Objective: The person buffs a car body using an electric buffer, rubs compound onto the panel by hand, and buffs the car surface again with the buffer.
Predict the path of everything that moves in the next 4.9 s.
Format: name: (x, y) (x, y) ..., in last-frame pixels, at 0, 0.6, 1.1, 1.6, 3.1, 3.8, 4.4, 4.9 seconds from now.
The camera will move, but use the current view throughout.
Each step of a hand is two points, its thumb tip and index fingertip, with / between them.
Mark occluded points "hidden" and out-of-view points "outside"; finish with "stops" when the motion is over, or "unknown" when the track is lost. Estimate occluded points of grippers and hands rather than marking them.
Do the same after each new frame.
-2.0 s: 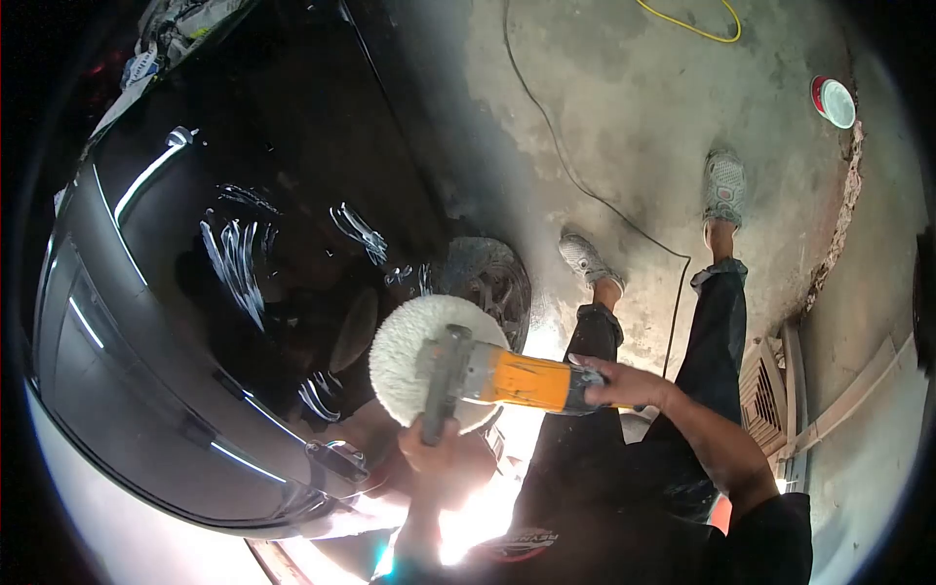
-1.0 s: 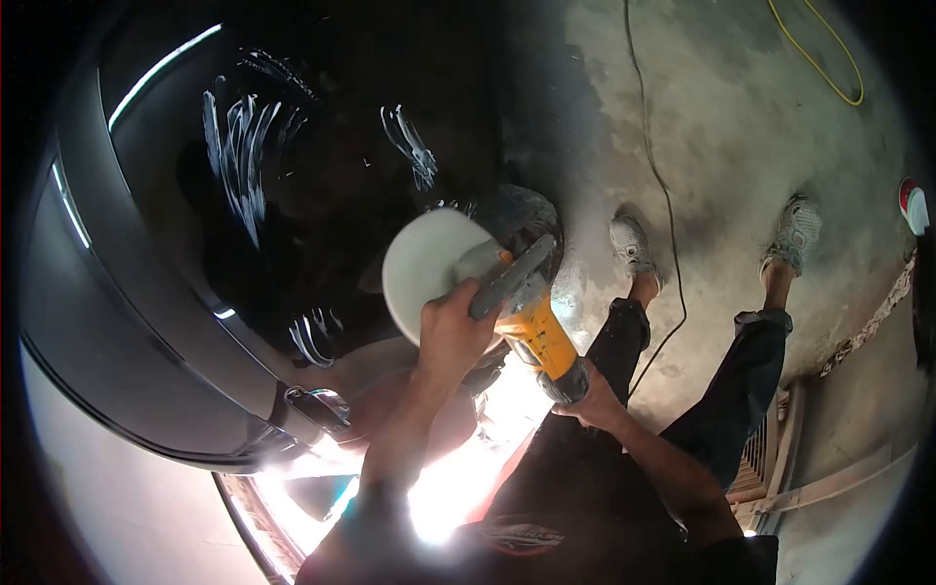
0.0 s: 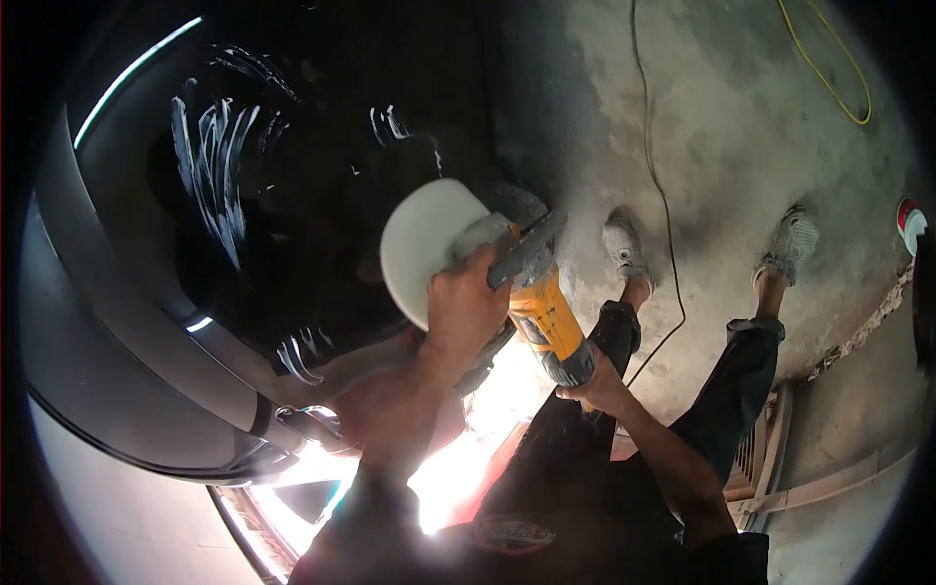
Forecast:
orange electric buffer with white pad: (506, 278) (495, 124) (523, 314) (551, 276) (560, 191) (555, 110) (550, 235) (523, 270)
left hand: (505, 271)/(492, 258) (479, 74)/(466, 65) (521, 300)/(512, 282) (556, 243)/(548, 228) (567, 148)/(556, 130) (555, 53)/(541, 31) (551, 206)/(543, 186) (523, 270)/(514, 246)
right hand: (558, 394)/(568, 349) (548, 285)/(562, 227) (569, 419)/(579, 375) (579, 379)/(583, 350) (589, 309)/(589, 275) (588, 234)/(593, 201) (583, 346)/(585, 310) (573, 393)/(577, 343)

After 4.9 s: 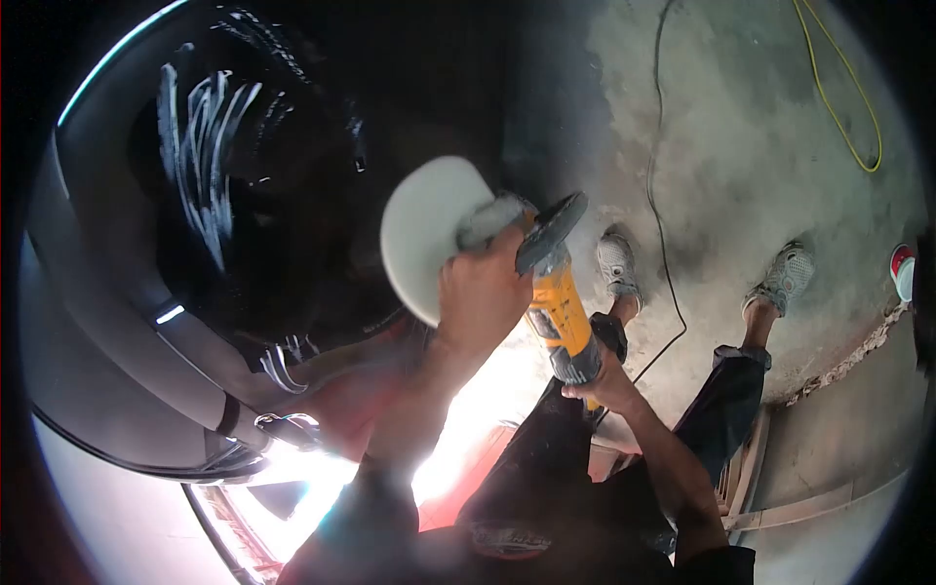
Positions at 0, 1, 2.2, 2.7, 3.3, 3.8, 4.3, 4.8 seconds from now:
orange electric buffer with white pad: (521, 263) (518, 47) (529, 303) (531, 317) (544, 297) (494, 364) (472, 342) (442, 277)
left hand: (525, 266)/(517, 239) outside (530, 294)/(528, 267) (540, 302)/(537, 277) (552, 274)/(546, 261) (488, 381)/(481, 372) (457, 386)/(444, 384) (412, 346)/(389, 338)
right hand: (564, 395)/(570, 342) (575, 248)/(583, 187) (560, 412)/(563, 371) (566, 414)/(565, 382) (578, 395)/(576, 369) (552, 456)/(559, 408) (542, 438)/(551, 390) (533, 411)/(548, 350)

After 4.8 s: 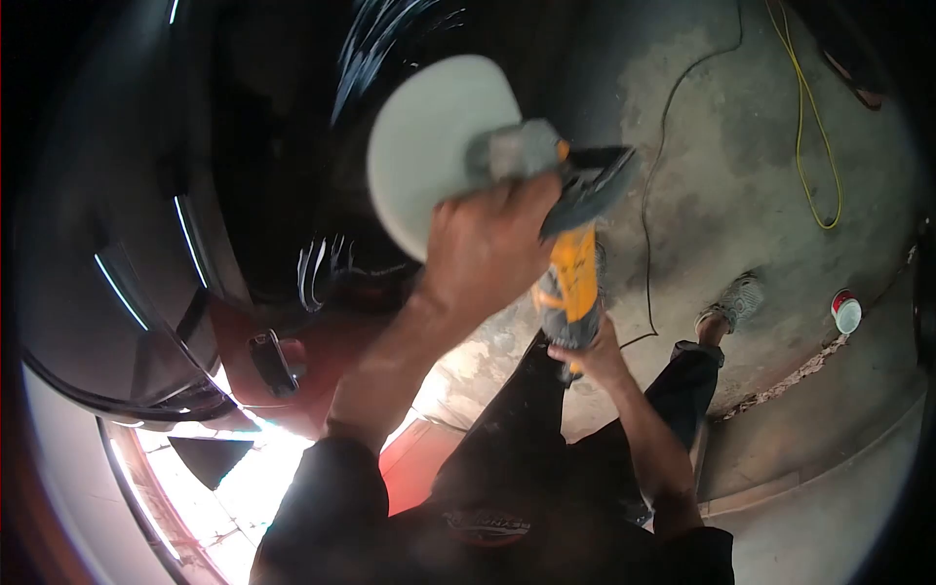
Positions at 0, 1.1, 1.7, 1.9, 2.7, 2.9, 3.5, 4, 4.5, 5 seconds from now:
orange electric buffer with white pad: (526, 197) (433, 381) (427, 395) (418, 390) (390, 357) (366, 362) (278, 395) (301, 424) (287, 435) hidden
left hand: (539, 227)/(536, 208) (425, 437)/(416, 441) (413, 444)/(405, 452) (403, 448)/(391, 457) (368, 448)/(346, 459) (343, 460)/(323, 468) (241, 473)/(218, 477) (269, 494)/(254, 496) (265, 495)/(259, 504) unknown
right hand: (550, 355)/(570, 300) (488, 445)/(501, 412) (486, 448)/(494, 419) (477, 445)/(487, 415) (472, 427)/(490, 392) (471, 431)/(488, 396) (457, 461)/(482, 420) (457, 476)/(477, 439) (426, 499)/(434, 465) (640, 373)/(786, 132)

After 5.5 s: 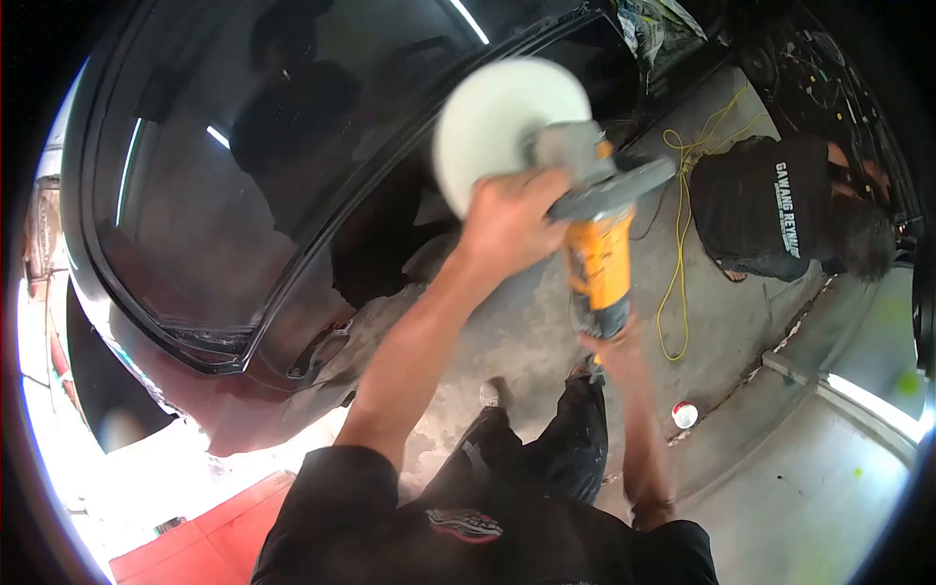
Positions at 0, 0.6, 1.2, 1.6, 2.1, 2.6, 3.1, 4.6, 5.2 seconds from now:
orange electric buffer with white pad: (578, 190) (438, 330) (634, 162) (433, 332) (353, 397) (583, 194) (549, 264) (366, 408) (316, 434)
left hand: (560, 211)/(556, 199) (420, 373)/(408, 383) (639, 155)/(650, 135) (401, 396)/(391, 390) (333, 441)/(320, 449) (559, 216)/(553, 202) (521, 317)/(504, 309) (344, 471)/(330, 478) (305, 473)/(303, 482)
right hand: (580, 336)/(613, 297) (491, 419)/(512, 376) (612, 301)/(635, 272) (499, 429)/(526, 387) (439, 450)/(450, 412) (608, 332)/(639, 288) (605, 378)/(635, 332) (434, 467)/(449, 436) (390, 459)/(389, 430)

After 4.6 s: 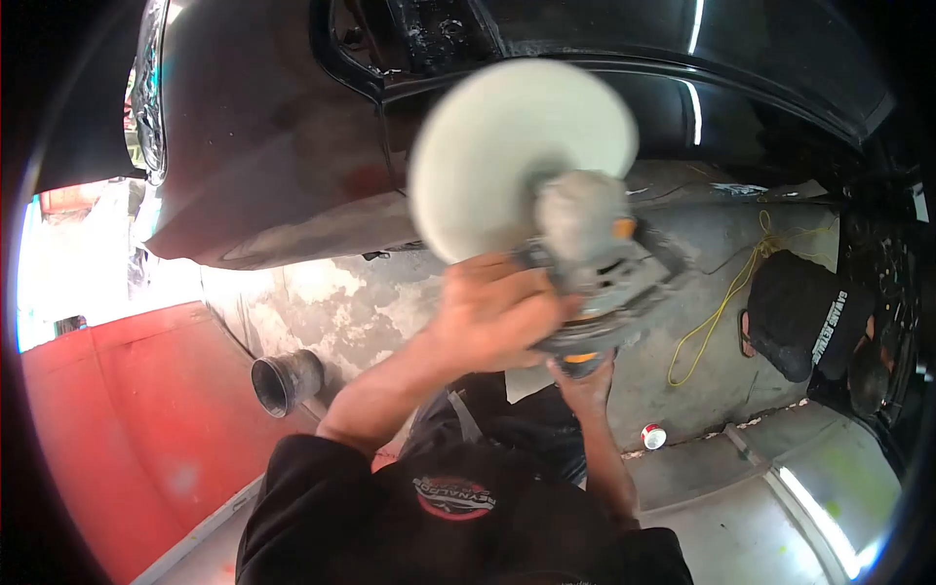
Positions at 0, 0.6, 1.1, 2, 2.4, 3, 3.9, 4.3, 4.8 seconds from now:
orange electric buffer with white pad: (570, 234) (428, 233) (737, 206) (811, 228) (765, 232) (763, 229) (760, 231) (702, 239) (759, 238)
left hand: (561, 312)/(540, 314) (422, 287)/(398, 305) (777, 227)/(785, 229) (832, 234)/(836, 231) (786, 234)/(787, 230) (783, 234)/(782, 232) (777, 233)/(775, 231) (720, 237)/(715, 232) (781, 242)/(780, 239)
right hand: (545, 364)/(588, 330) (480, 329)/(509, 287) (659, 306)/(685, 285) (759, 268)/(762, 258) (723, 270)/(721, 259) (722, 256)/(720, 252) (728, 258)/(722, 251) (679, 289)/(672, 274) (722, 279)/(715, 266)

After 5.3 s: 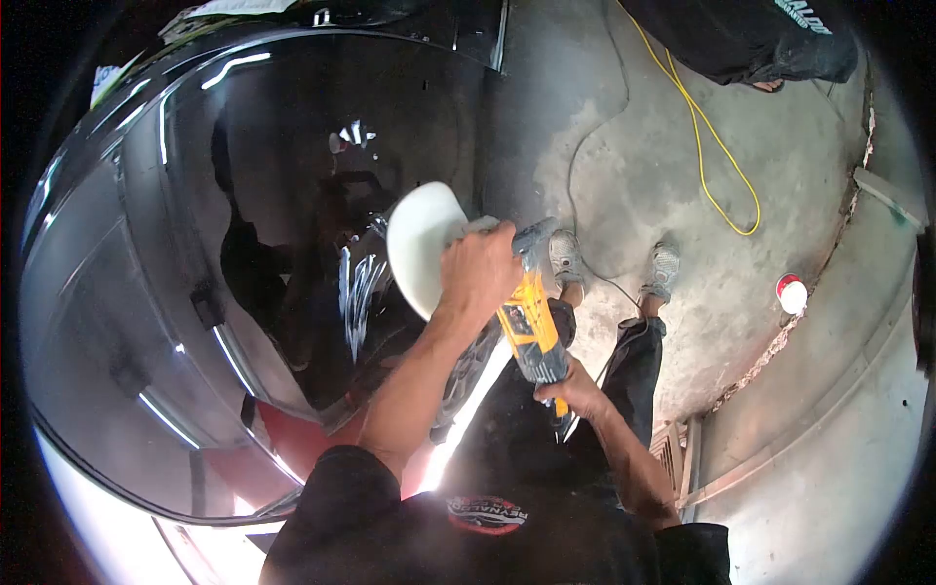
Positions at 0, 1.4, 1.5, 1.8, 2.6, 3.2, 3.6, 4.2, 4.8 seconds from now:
orange electric buffer with white pad: (505, 285) (440, 304) (435, 304) (380, 202) (322, 309) (314, 365) (281, 362) (294, 387) (351, 451)
left hand: (509, 252)/(505, 235) (435, 316)/(410, 298) (429, 329)/(404, 314) (332, 238)/(305, 195) (252, 383)/(221, 379) (262, 450)/(250, 461) (219, 444)/(214, 458) (249, 470)/(245, 488) (332, 501)/(316, 510)
right hand: (537, 397)/(533, 352) (518, 418)/(524, 354) (514, 423)/(520, 359) (493, 372)/(505, 305) (488, 426)/(508, 362) (495, 441)/(508, 383) (485, 449)/(498, 384) (492, 454)/(496, 395) (492, 466)/(485, 419)

